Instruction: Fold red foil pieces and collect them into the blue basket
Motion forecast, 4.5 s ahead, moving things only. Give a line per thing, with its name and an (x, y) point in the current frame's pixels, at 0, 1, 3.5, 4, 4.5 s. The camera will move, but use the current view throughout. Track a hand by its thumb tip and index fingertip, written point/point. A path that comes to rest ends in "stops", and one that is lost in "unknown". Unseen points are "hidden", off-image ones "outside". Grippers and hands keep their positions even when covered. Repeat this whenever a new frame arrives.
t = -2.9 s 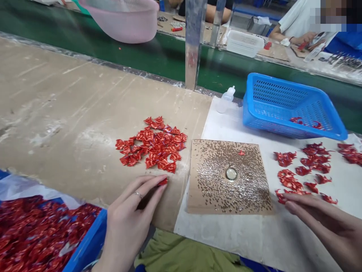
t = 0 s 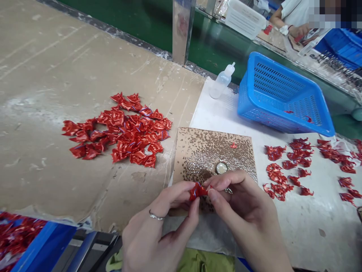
red foil body piece: (196, 192) (284, 156) hidden hidden hidden
small red foil piece: (205, 192) (291, 156) hidden hidden hidden
red foil body piece: hidden hidden hidden (155, 182) (187, 187)
small red foil piece: hidden hidden (240, 169) (224, 167) (237, 174)
left hand: (191, 201)/(192, 186) (185, 195)/(192, 186) unknown
right hand: (210, 191)/(215, 193) (286, 157)/(296, 159) (245, 169)/(241, 164) (230, 168)/(222, 166) (239, 171)/(236, 165)

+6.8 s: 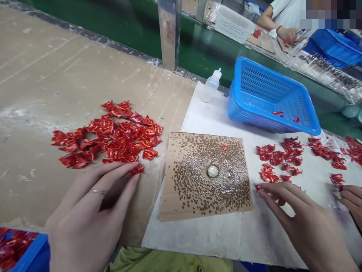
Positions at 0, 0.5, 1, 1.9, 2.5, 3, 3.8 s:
red foil body piece: (136, 170) (134, 184) (139, 184) (148, 183) (190, 195) (191, 193) (195, 196)
small red foil piece: (259, 187) (250, 176) (251, 179) (213, 172) (232, 184) (249, 197) (251, 205)
left hand: (132, 177)/(133, 163) (127, 192)/(136, 183) unknown
right hand: (267, 192)/(260, 189) (259, 183)/(250, 179) (251, 183)/(246, 174) (218, 172)/(209, 171) (233, 179)/(231, 173) (257, 201)/(260, 202) (260, 207)/(266, 212)

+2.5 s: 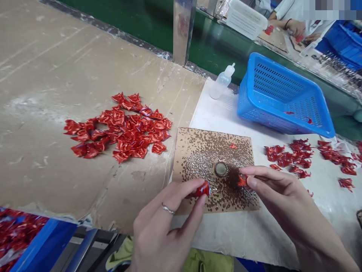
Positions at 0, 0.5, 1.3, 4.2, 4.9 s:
small red foil piece: (242, 181) (256, 196) (258, 204) hidden hidden
red foil body piece: (121, 156) (121, 156) (121, 156) (141, 152) (142, 156)
left hand: (197, 196)/(203, 185) (199, 196)/(204, 191) (202, 198)/(210, 192) (149, 162)/(144, 141) (147, 159)/(144, 151)
right hand: (243, 177)/(240, 170) (264, 201)/(268, 201) (267, 207)/(273, 211) (274, 197)/(266, 190) (280, 195)/(272, 187)

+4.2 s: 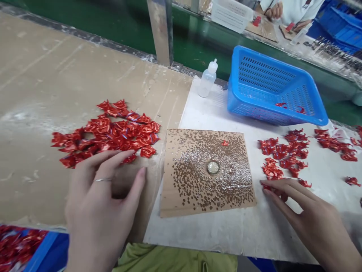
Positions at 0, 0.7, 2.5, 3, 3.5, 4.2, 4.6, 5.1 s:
red foil body piece: (130, 159) (128, 162) hidden (201, 191) (197, 190) (212, 200) (213, 198) (248, 161)
small red foil piece: (267, 187) (270, 184) (227, 177) (233, 187) (238, 202) (221, 201) (220, 199) (254, 161)
left hand: (136, 168)/(130, 148) (133, 165)/(130, 158) unknown
right hand: (267, 192)/(261, 185) (272, 190)/(266, 182) (227, 172)/(226, 167) (239, 189)/(244, 193) (249, 207)/(250, 210) (228, 202)/(237, 207) (226, 199)/(232, 206) (254, 162)/(263, 164)

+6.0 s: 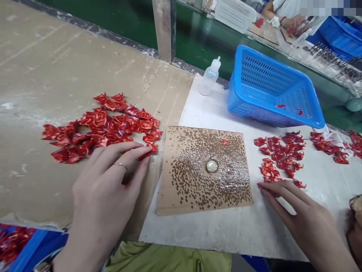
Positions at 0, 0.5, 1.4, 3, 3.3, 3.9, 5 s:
red foil body piece: (144, 153) (139, 176) (142, 178) (145, 167) (175, 186) (201, 196) (216, 188)
small red foil piece: (261, 186) (261, 190) (229, 170) (230, 178) (227, 178) (207, 196) (219, 188)
left hand: (143, 159)/(150, 148) (133, 183)/(145, 171) (141, 185)/(141, 170) (135, 172)/(142, 164) (172, 193)/(178, 185) (189, 202)/(191, 204) (198, 204)/(202, 198)
right hand: (266, 193)/(259, 188) (265, 198)/(260, 192) (234, 171)/(231, 167) (233, 174)/(231, 170) (233, 179)/(236, 178) (211, 198)/(213, 197) (229, 181)/(232, 182)

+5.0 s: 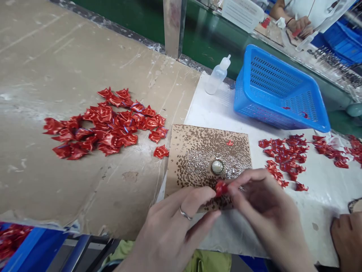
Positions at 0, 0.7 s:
red foil body piece: (221, 188) (266, 154)
small red foil piece: (227, 189) (271, 153)
left hand: (206, 205)/(210, 199) (157, 160)/(163, 147)
right hand: (237, 182)/(240, 182) (271, 171)/(267, 170)

